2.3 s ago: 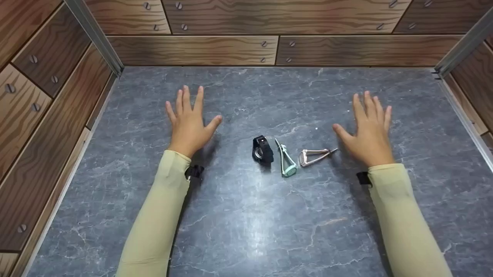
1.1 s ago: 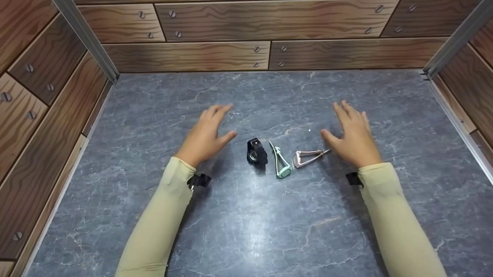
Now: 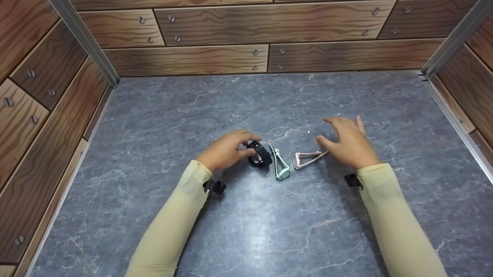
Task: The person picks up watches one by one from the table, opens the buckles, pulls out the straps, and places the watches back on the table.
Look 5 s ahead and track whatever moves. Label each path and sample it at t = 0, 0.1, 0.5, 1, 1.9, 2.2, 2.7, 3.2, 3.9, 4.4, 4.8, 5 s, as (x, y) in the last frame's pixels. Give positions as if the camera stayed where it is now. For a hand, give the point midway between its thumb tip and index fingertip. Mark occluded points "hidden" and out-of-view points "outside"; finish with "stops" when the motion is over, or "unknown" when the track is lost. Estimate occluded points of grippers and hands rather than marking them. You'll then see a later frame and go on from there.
black wristwatch: (260, 155) (260, 155) (264, 157) (276, 158) (266, 155) (270, 156) (272, 158) (274, 151) (274, 146) (273, 155) stops
left hand: (266, 149) (266, 151) (270, 155) (283, 160) (272, 157) (276, 159) (277, 158) (277, 152) (279, 148) (280, 151) (273, 151) (276, 150)
right hand: (325, 133) (325, 133) (323, 134) (309, 140) (277, 158) (285, 159) (285, 157) (286, 151) (290, 150) (291, 154) stops

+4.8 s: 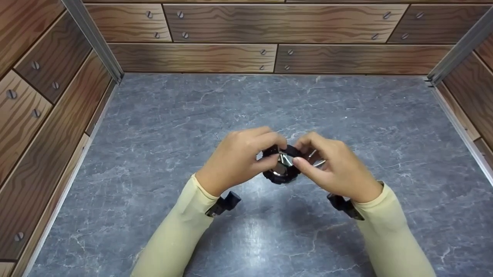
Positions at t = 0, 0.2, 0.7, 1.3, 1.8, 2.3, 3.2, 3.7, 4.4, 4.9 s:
black wristwatch: (282, 164) (283, 161) (283, 158) (283, 159) (282, 163) (279, 156) (279, 156) (285, 152) (292, 152) (283, 164)
left hand: (285, 154) (288, 154) (281, 149) (286, 146) (284, 147) (279, 139) (280, 140) (294, 147) (295, 159) (295, 160)

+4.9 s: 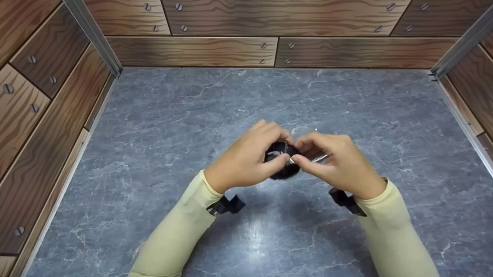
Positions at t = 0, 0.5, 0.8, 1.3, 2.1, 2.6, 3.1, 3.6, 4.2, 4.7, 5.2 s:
black wristwatch: (283, 159) (283, 150) (282, 152) (281, 152) (277, 148) (284, 143) (284, 148) (285, 144) (291, 138) (283, 136) (277, 144)
left hand: (295, 155) (294, 139) (293, 139) (296, 139) (294, 138) (293, 142) (289, 149) (287, 143) (287, 133) (283, 129) (286, 136)
right hand: (298, 159) (300, 156) (303, 163) (304, 167) (296, 160) (306, 145) (294, 150) (298, 145) (305, 139) (304, 140) (296, 153)

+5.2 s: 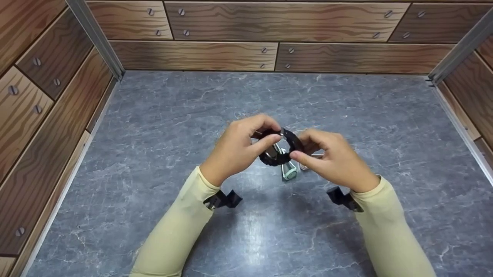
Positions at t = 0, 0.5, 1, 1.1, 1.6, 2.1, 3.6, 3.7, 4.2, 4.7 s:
black wristwatch: (277, 147) (278, 148) (277, 156) (277, 159) (275, 145) (280, 143) (290, 148) (289, 148) (288, 146) (292, 152)
left hand: (286, 139) (287, 143) (287, 152) (288, 154) (285, 148) (291, 142) (291, 142) (290, 140) (284, 143) (295, 143)
right hand: (296, 155) (303, 147) (306, 144) (307, 143) (303, 146) (302, 143) (293, 153) stops

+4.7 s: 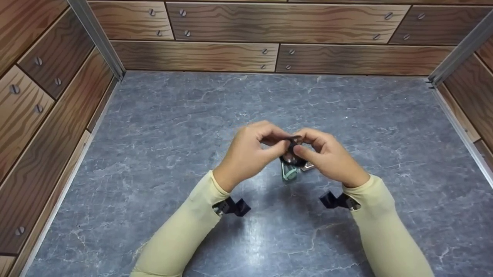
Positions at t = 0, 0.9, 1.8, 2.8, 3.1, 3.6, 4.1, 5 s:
right hand: (295, 152) (298, 151) (300, 147) (302, 142) (302, 143) (298, 145) (298, 144) (294, 146)

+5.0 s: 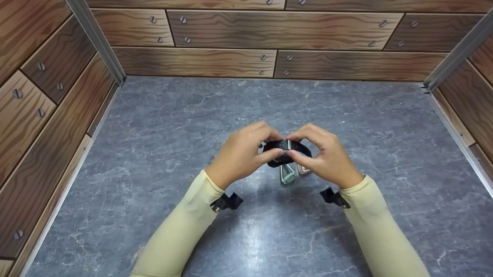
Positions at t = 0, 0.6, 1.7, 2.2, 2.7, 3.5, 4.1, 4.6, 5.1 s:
right hand: (292, 149) (291, 151) (294, 150) (298, 153) (297, 153) (298, 146) (299, 146) (302, 150) (300, 145)

